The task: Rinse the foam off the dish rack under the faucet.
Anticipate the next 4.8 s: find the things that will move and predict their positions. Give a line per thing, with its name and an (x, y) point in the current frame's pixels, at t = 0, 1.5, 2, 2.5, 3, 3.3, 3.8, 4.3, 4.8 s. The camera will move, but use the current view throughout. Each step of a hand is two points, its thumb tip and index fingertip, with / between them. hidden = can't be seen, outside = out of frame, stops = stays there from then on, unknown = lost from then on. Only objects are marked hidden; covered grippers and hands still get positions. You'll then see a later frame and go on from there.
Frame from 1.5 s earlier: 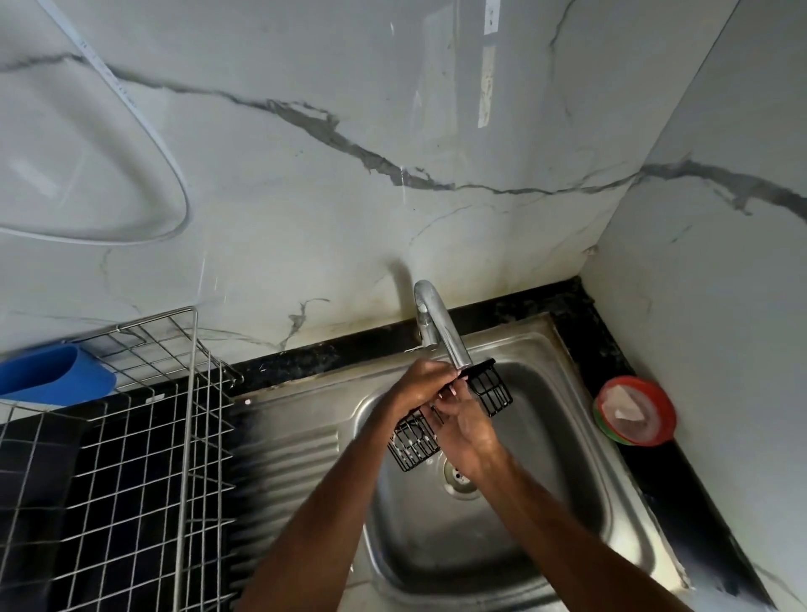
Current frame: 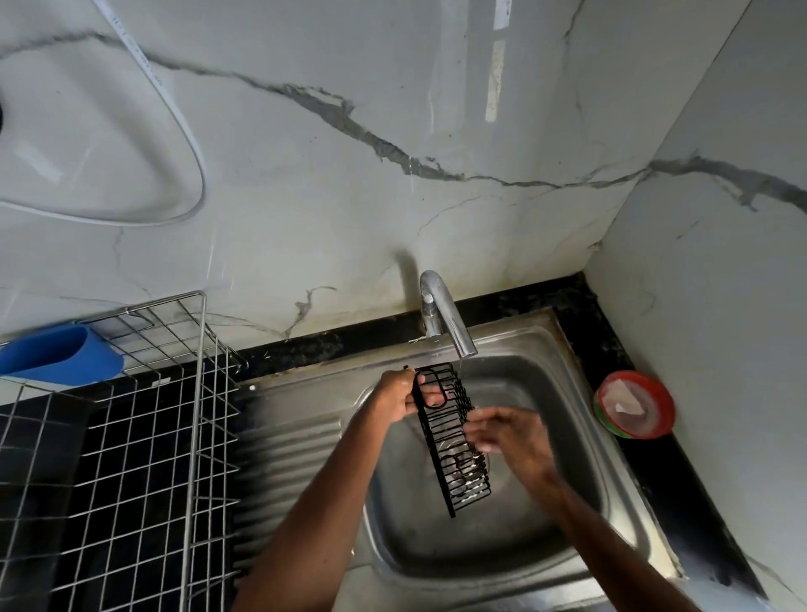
small black wire dish rack basket: (450, 438) (446, 420) (438, 411) (444, 417) (440, 407) (442, 409) (438, 400) stops
right hand: (482, 424)/(471, 419) (460, 401)/(464, 373) (459, 370)/(454, 377) (464, 393)/(461, 373) (452, 362)/(446, 362) (465, 402)/(463, 370) (469, 394)/(462, 369) (471, 375)/(455, 359) (472, 377)/(470, 367)

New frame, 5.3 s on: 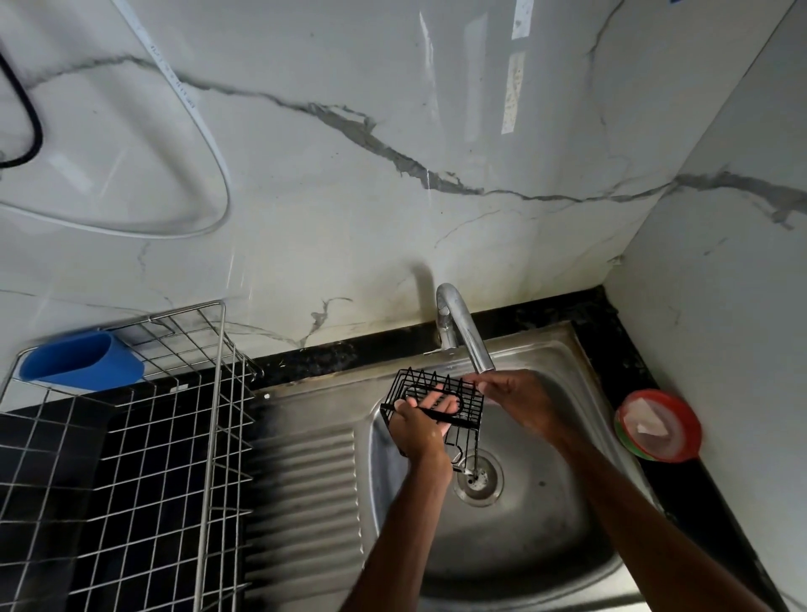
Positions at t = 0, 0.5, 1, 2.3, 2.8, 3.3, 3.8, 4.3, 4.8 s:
small black wire dish rack basket: (435, 409) (432, 408) (432, 405) (433, 408) (439, 411) (447, 412) (445, 418) (443, 422) (443, 426)
left hand: (401, 405)/(416, 405) (401, 406)/(414, 401) (401, 404)/(416, 399) (402, 405)/(421, 403) (403, 394)/(418, 398) (405, 386)/(420, 398) (386, 379)/(405, 395) (395, 377)/(414, 397) (402, 381)/(421, 406)
right hand: (488, 390)/(479, 377) (473, 379)/(465, 378) (480, 388)/(477, 403) (482, 375)/(472, 392) (483, 369)/(476, 393) (463, 363)/(449, 370) (480, 371)/(465, 383) (452, 374)/(453, 349) (474, 390)/(468, 385)

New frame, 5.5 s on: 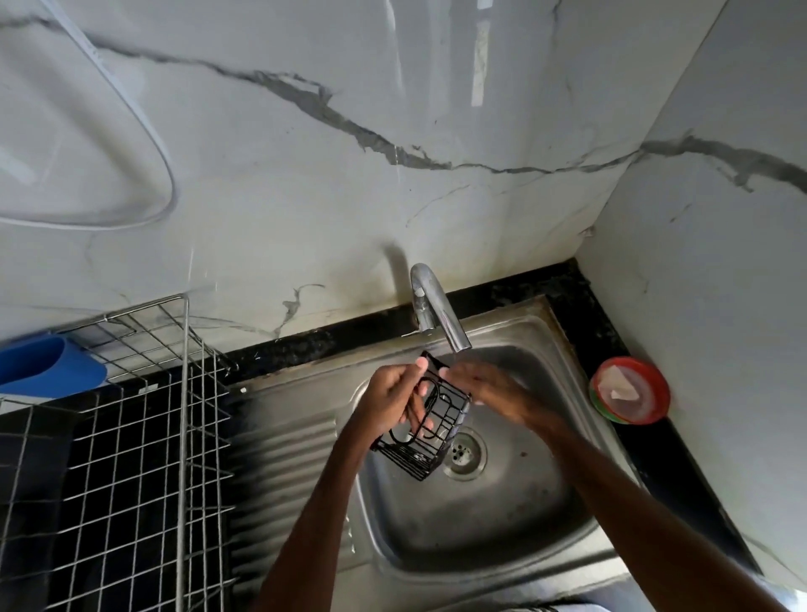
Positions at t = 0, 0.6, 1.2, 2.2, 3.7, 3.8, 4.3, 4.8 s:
small black wire dish rack basket: (422, 418) (438, 408) (427, 397) (410, 397) (401, 395) stops
left hand: (424, 362)/(424, 396) (443, 433)/(421, 348) (431, 412)/(416, 337) (423, 421)/(402, 344) (420, 410)/(383, 343) (422, 409)/(382, 344) (419, 406)/(380, 343) (412, 408)/(364, 348)
right hand: (442, 375)/(438, 378) (444, 384)/(463, 397) (448, 365)/(451, 368) (437, 353)/(435, 335) (454, 357)/(450, 364) (444, 351)/(442, 360) (423, 339)/(417, 347) (430, 343)/(433, 353)

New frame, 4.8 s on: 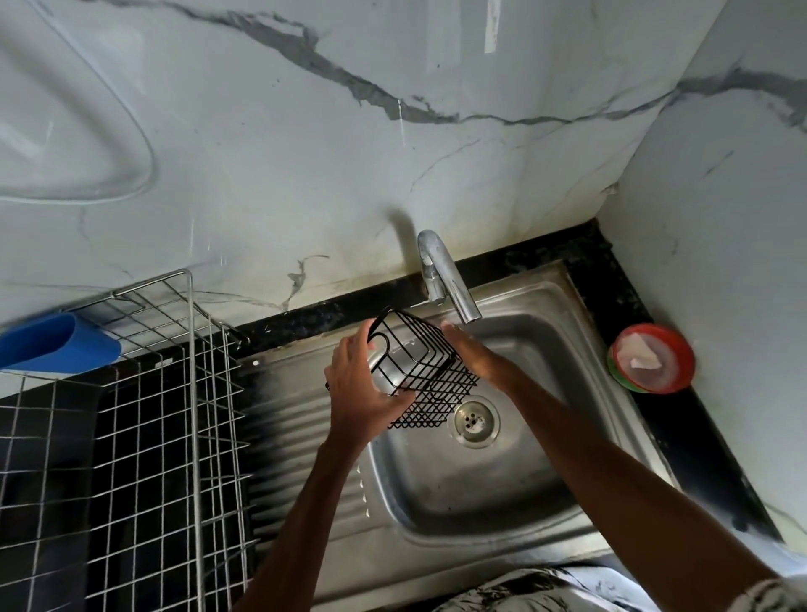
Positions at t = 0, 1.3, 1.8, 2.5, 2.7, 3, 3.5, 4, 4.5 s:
small black wire dish rack basket: (410, 370) (418, 380) (438, 414) (425, 391) (432, 395) (440, 388) (429, 378) (442, 373) (452, 364)
left hand: (421, 381)/(371, 320) (436, 373)/(374, 343) (427, 347)/(430, 371) (410, 374)/(425, 373) (401, 369)/(427, 377) (400, 361)/(420, 368) (391, 368)/(399, 370) (375, 359)/(382, 366) (412, 337)/(412, 352)
right hand: (440, 314)/(444, 324) (450, 359)/(448, 341) (450, 373)/(454, 358) (437, 364)/(440, 337) (434, 353)/(430, 340) (430, 325)/(428, 328) (457, 364)/(454, 350) (479, 325)/(475, 352) (503, 335)/(491, 332)

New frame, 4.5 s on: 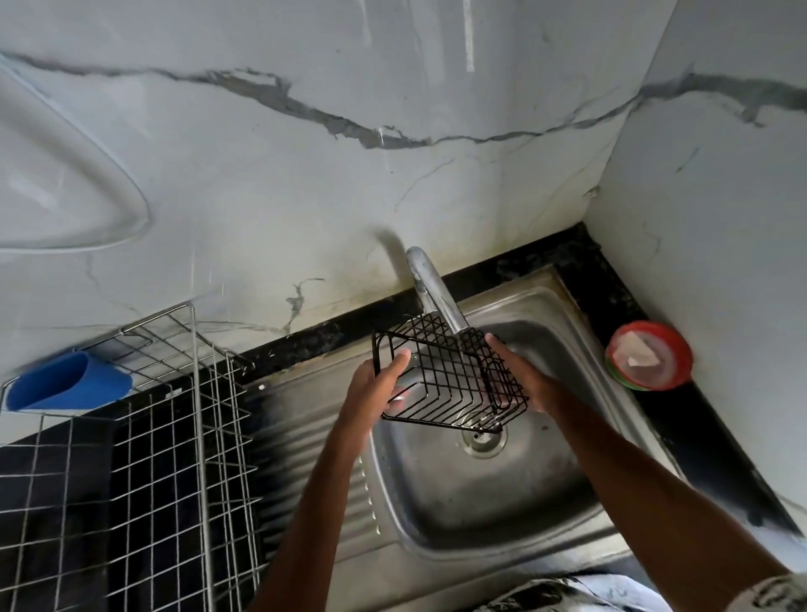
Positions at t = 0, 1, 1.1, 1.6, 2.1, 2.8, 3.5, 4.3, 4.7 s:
small black wire dish rack basket: (448, 375) (431, 376) (433, 375) (434, 371) (435, 375) (422, 388) (433, 397) (442, 392) (448, 383)
left hand: (406, 351)/(407, 366) (419, 364)/(381, 374) (425, 357)/(381, 371) (420, 357)/(383, 369) (410, 367)/(389, 387) (399, 372)/(385, 400) (400, 393)/(387, 423) (414, 384)/(381, 367) (414, 393)/(398, 375)
right hand: (496, 343)/(485, 341) (447, 354)/(452, 335) (440, 338)/(452, 322) (455, 324)/(469, 322) (468, 393)/(474, 355) (472, 371)/(479, 349) (462, 392)/(485, 336) (469, 379)/(477, 352) (468, 372)/(481, 360)

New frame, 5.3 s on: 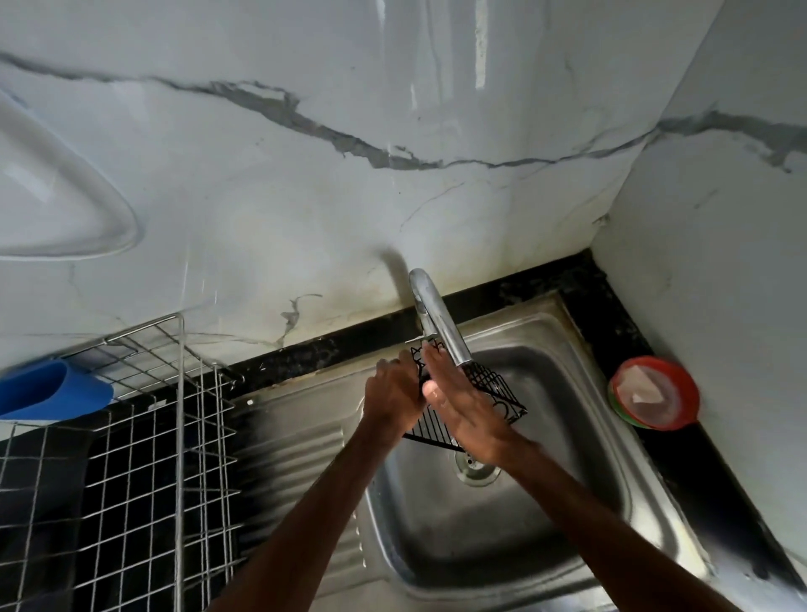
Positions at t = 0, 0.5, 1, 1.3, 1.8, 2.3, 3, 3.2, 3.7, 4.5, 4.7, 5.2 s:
small black wire dish rack basket: (444, 395) (422, 402) (412, 393) (404, 398) (408, 401) (415, 399) (402, 406) (399, 399) (420, 405) (413, 420) (404, 418) (404, 420)
left hand: (428, 378)/(409, 360) (432, 367)/(394, 361) (423, 375)/(388, 351) (426, 377)/(395, 357) (438, 385)/(418, 361) (437, 400)/(421, 366) (422, 406)/(401, 382) (412, 404)/(393, 398) (412, 399)/(394, 393) (400, 388)/(379, 397) (389, 391)/(365, 391) (393, 390)/(370, 397)
right hand: (426, 389)/(426, 348) (430, 398)/(441, 351) (441, 404)/(454, 363) (454, 415)/(453, 376) (446, 382)/(433, 377) (465, 360)/(455, 361) (444, 359)/(433, 351) (447, 360)/(440, 356) (431, 370)/(429, 347) (416, 407)/(419, 364) (455, 412)/(463, 385) (463, 403)/(458, 398)

